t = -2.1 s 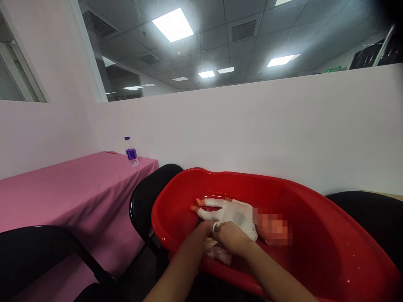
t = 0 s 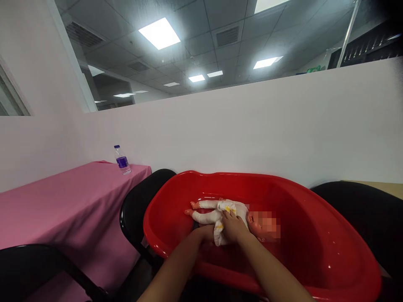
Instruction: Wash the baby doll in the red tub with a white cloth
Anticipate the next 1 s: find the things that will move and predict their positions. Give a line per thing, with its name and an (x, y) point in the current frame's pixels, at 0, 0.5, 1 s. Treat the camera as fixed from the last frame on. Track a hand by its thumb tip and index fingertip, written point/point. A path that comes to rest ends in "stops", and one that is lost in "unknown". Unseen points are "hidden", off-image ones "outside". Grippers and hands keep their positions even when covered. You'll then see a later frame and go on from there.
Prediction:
right hand: (226, 226)/(222, 221) (229, 239)/(224, 234) (232, 242)/(226, 235)

